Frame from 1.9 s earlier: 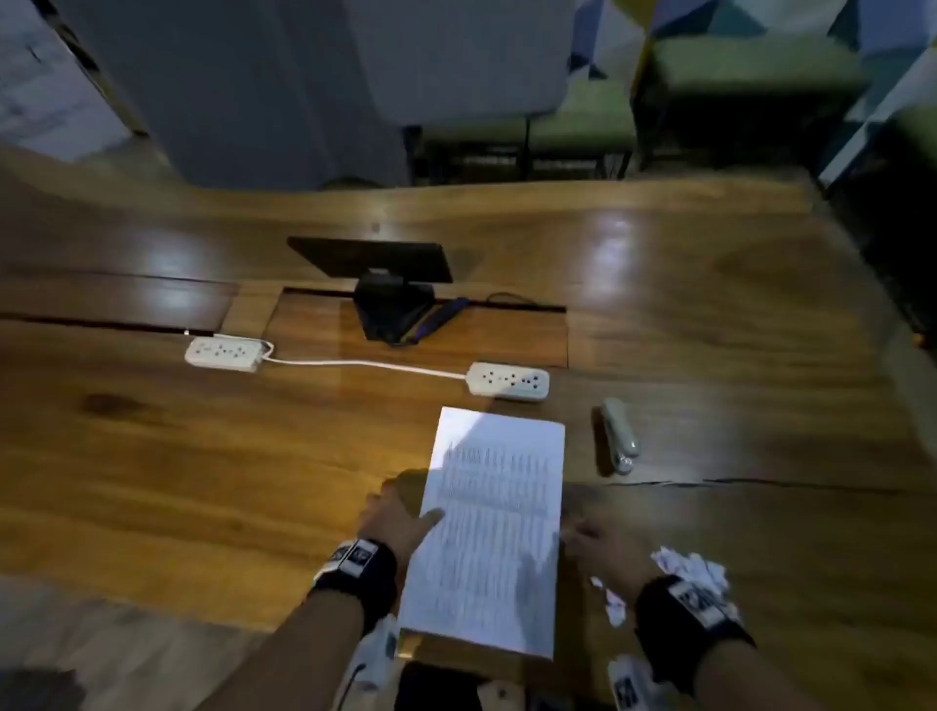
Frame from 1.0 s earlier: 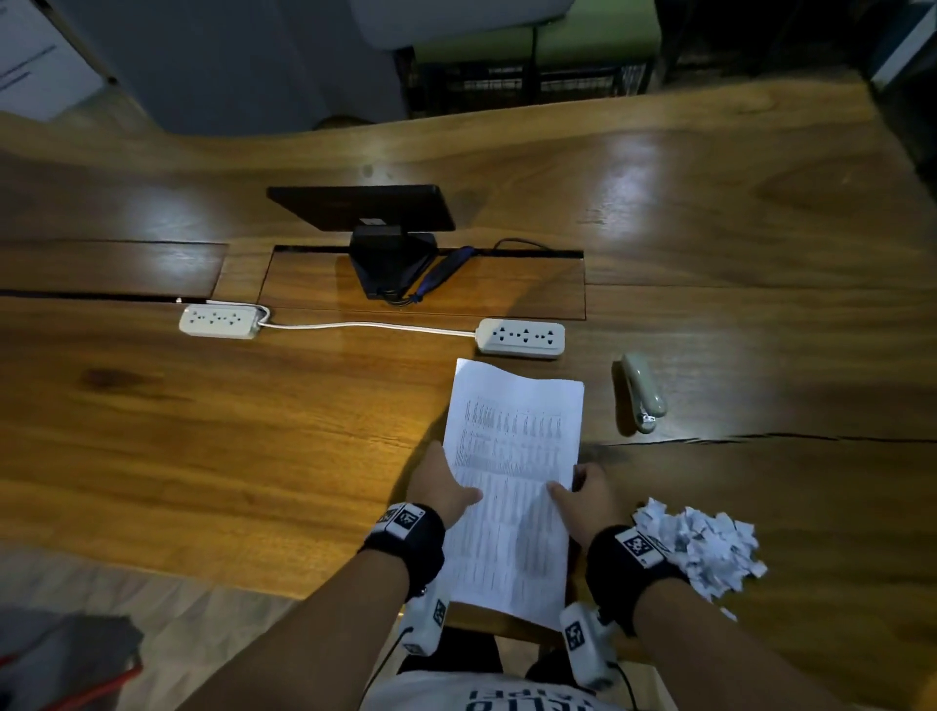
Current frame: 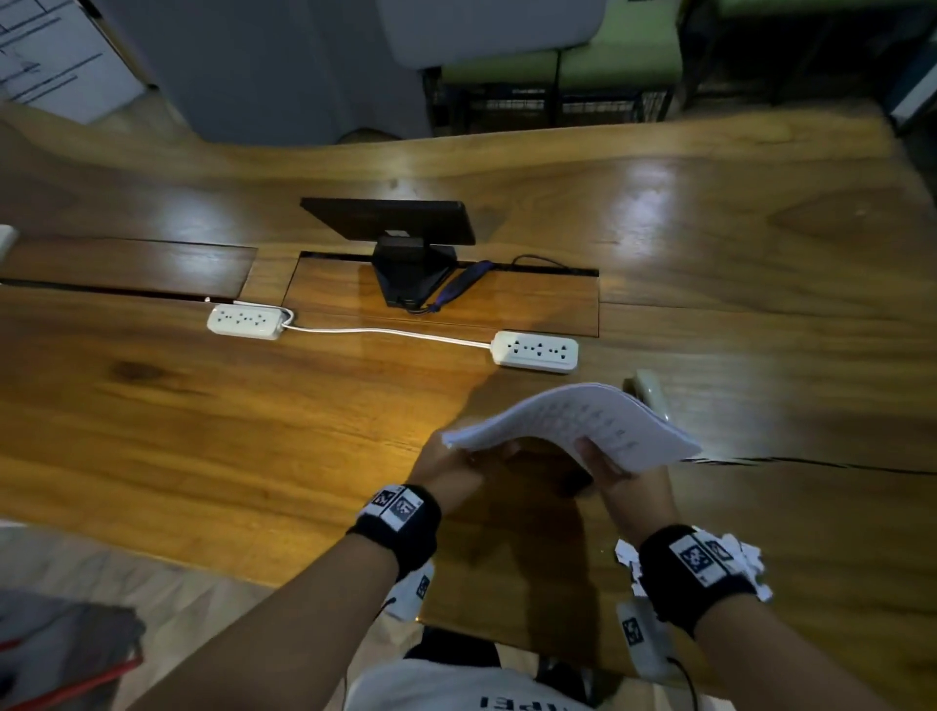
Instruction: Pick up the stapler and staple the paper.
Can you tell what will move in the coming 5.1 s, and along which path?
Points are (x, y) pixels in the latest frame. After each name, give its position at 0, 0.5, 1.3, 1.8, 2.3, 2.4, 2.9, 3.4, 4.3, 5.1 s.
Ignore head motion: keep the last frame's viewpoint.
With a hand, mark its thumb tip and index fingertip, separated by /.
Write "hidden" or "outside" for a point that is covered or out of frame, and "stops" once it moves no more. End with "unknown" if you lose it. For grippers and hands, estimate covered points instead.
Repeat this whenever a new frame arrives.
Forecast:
stack of printed paper sheets: (574, 419) (578, 416) (477, 367) (564, 397) (594, 477) (586, 479) (575, 499) (551, 517) (484, 474) (491, 484)
pale grey stapler: (650, 394) (650, 394) (629, 373) (834, 284) (866, 362) (852, 376) (798, 402) (716, 380) (643, 410) (606, 394)
left hand: (513, 447)/(510, 430) (525, 425)/(523, 394) (428, 344)/(436, 300) (531, 368)/(527, 350) (578, 430)/(561, 426) (579, 430)/(558, 433) (576, 445)/(557, 458) (572, 456)/(548, 474) (467, 450)/(473, 426) (466, 464)/(472, 436)
right hand: (580, 443)/(588, 429) (592, 449)/(598, 434) (637, 364)/(659, 365) (862, 209)/(833, 229) (800, 212)/(750, 269) (776, 225)/(731, 281) (753, 253)/(717, 333) (689, 241)/(674, 315) (644, 397)/(653, 397) (595, 398)/(642, 388)

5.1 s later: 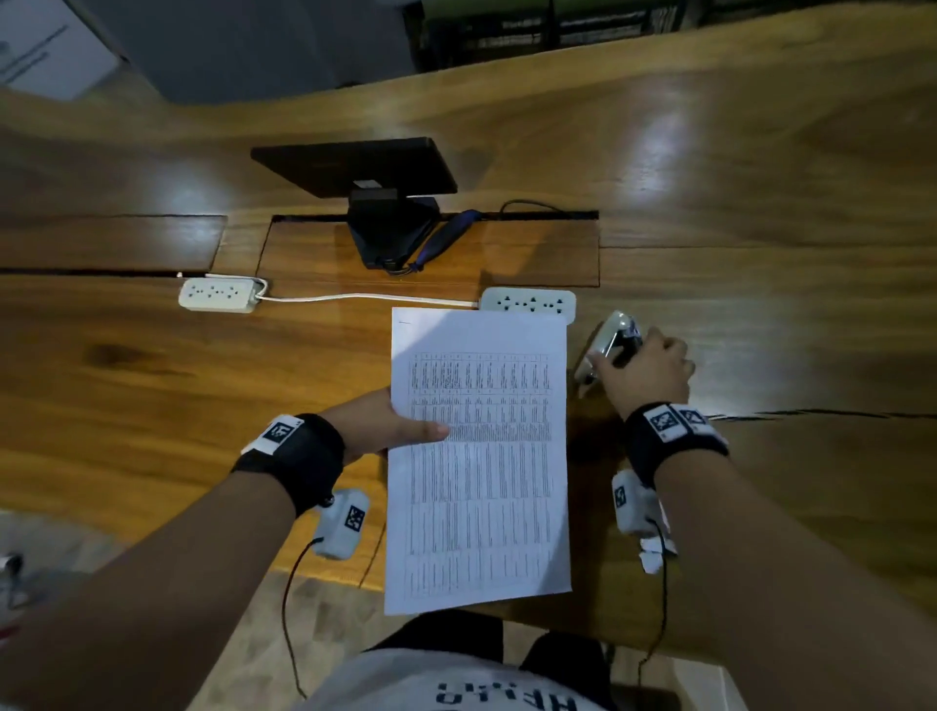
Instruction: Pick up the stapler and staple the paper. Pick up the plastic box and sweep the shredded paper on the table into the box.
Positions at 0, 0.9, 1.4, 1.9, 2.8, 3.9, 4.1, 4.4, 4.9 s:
stack of printed paper sheets: (479, 454) (487, 460) (501, 457) (502, 455) (514, 450) stops
pale grey stapler: (608, 349) (647, 342) stops
left hand: (449, 434)/(457, 404) (463, 440)/(466, 413) (476, 436)/(461, 413) (457, 430)/(437, 400) outside/(887, 676) outside outside outside outside
right hand: (595, 354)/(648, 340) (665, 337)/(667, 343) (572, 450)/(568, 449) (571, 447)/(578, 443) outside outside outside outside outside

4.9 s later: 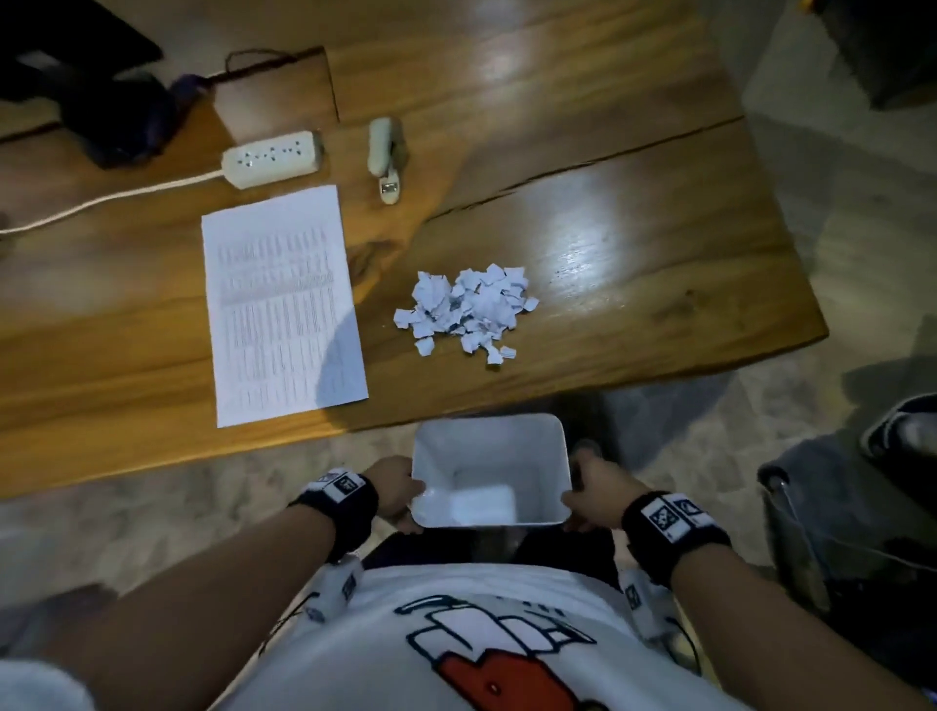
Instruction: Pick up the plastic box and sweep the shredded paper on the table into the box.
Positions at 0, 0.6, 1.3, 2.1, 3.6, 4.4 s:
left hand: (427, 491)/(423, 504) (429, 467)/(431, 474) (421, 477)/(429, 485) (418, 482)/(429, 485) (413, 483)/(421, 487) (408, 482)/(416, 485)
right hand: (565, 497)/(569, 482) (510, 373)/(481, 353) (506, 389)/(474, 370) (476, 365)/(454, 334) (496, 407)/(467, 393) (463, 403)/(444, 402)

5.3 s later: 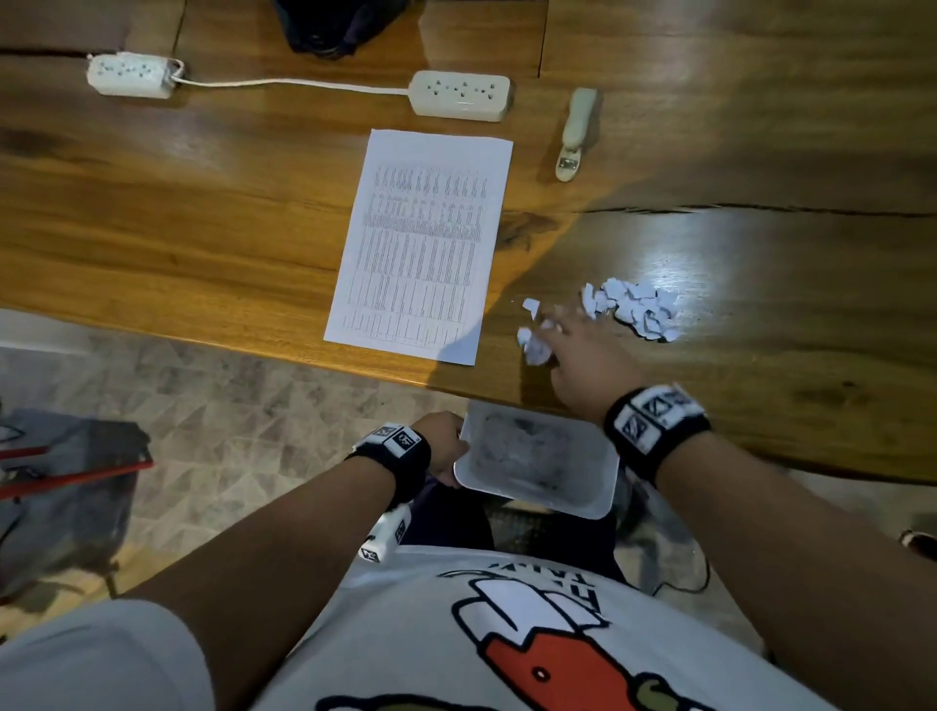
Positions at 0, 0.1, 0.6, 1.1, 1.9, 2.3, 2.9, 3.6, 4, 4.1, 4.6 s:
pile of shredded paper scraps: (615, 311) (622, 310) (628, 316) (567, 388) (545, 393) (537, 391) (605, 297) stops
right hand: (567, 362)/(537, 331) (553, 402)/(526, 384) (579, 415)/(554, 389) (616, 406)/(595, 368) (600, 427)/(575, 400) (570, 402)/(556, 344) (552, 440)/(531, 427) (585, 427)/(607, 370) (576, 397)/(610, 337) (555, 458)/(564, 396) (586, 436)/(595, 384)

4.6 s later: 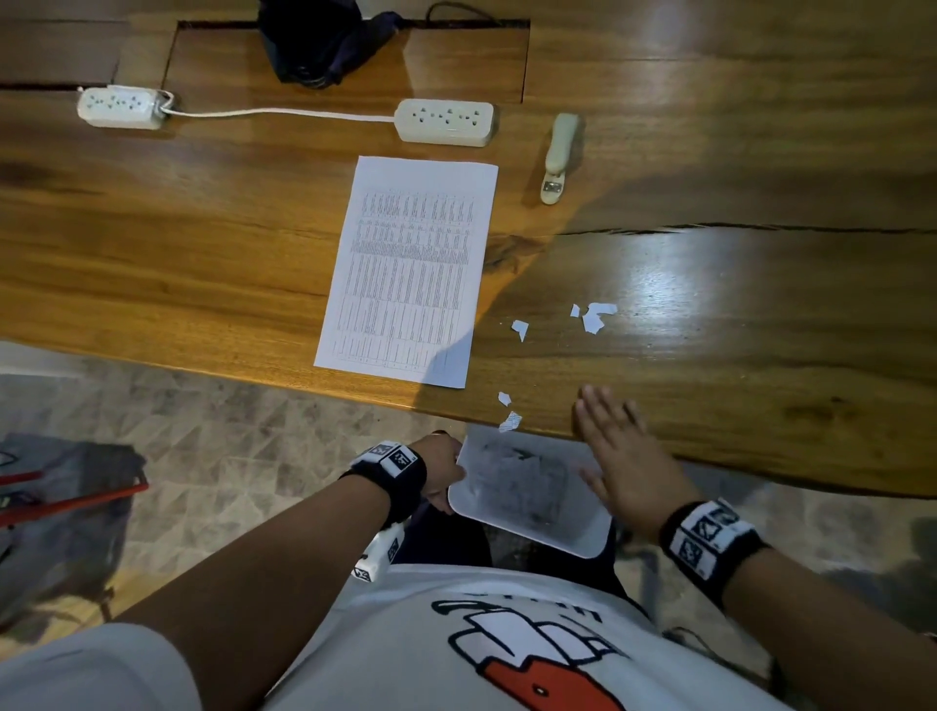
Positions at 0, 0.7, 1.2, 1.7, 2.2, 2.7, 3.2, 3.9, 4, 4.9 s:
translucent white plastic box: (530, 490) (513, 481) (511, 482) (510, 483) (515, 488) (517, 484) (516, 482) (512, 486) (514, 486) (525, 481)
left hand: (454, 471)/(459, 477) (448, 468)/(457, 465) (443, 475)/(447, 480) (441, 473)/(440, 481) (444, 476)/(446, 477) (445, 473)/(449, 479) (439, 477)/(442, 478) (447, 474)/(453, 481) (451, 473)/(458, 479) (461, 468)/(467, 473)
right hand: (577, 458)/(585, 404) (538, 475)/(535, 421) (529, 461)/(514, 419) (552, 470)/(521, 430) (533, 445)/(536, 397) (540, 449)/(545, 398) (497, 357)/(501, 316) (530, 494)/(528, 437) (538, 489)/(528, 437) (539, 522)/(537, 460)

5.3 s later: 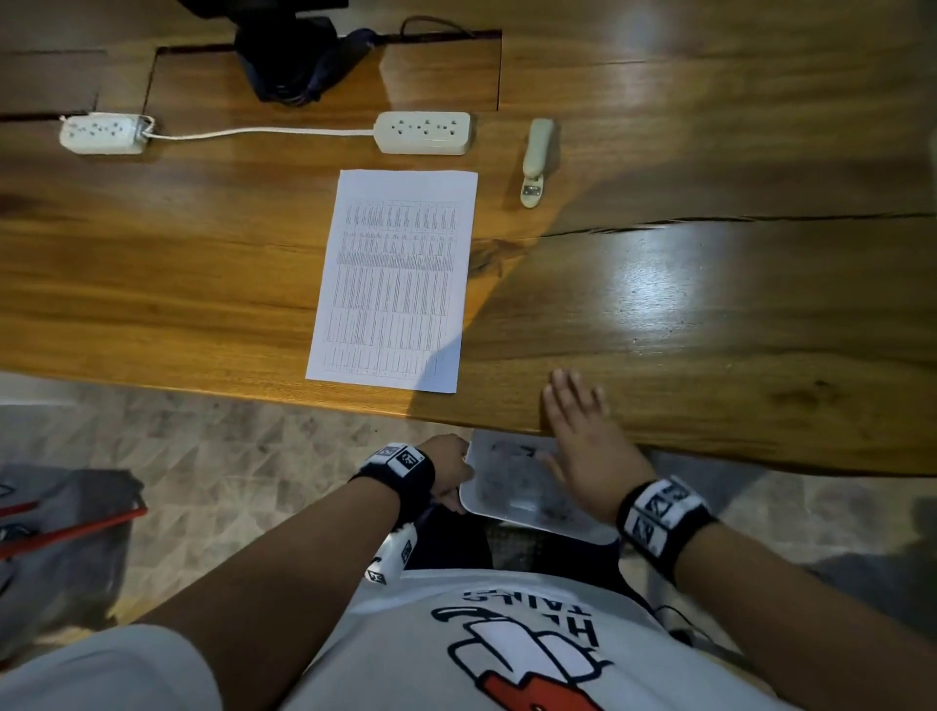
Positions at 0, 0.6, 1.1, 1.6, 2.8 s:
translucent white plastic box: (533, 487) (538, 480) (560, 479) (553, 508) (661, 506)
left hand: (466, 473)/(472, 475) (468, 471)/(476, 469) (486, 476)/(493, 472) (480, 482)/(480, 492) (671, 479)/(713, 397)
right hand: (542, 443)/(554, 384) (546, 528)/(529, 472) (575, 570)/(542, 528) (603, 516)/(593, 493) (660, 550)/(655, 560)

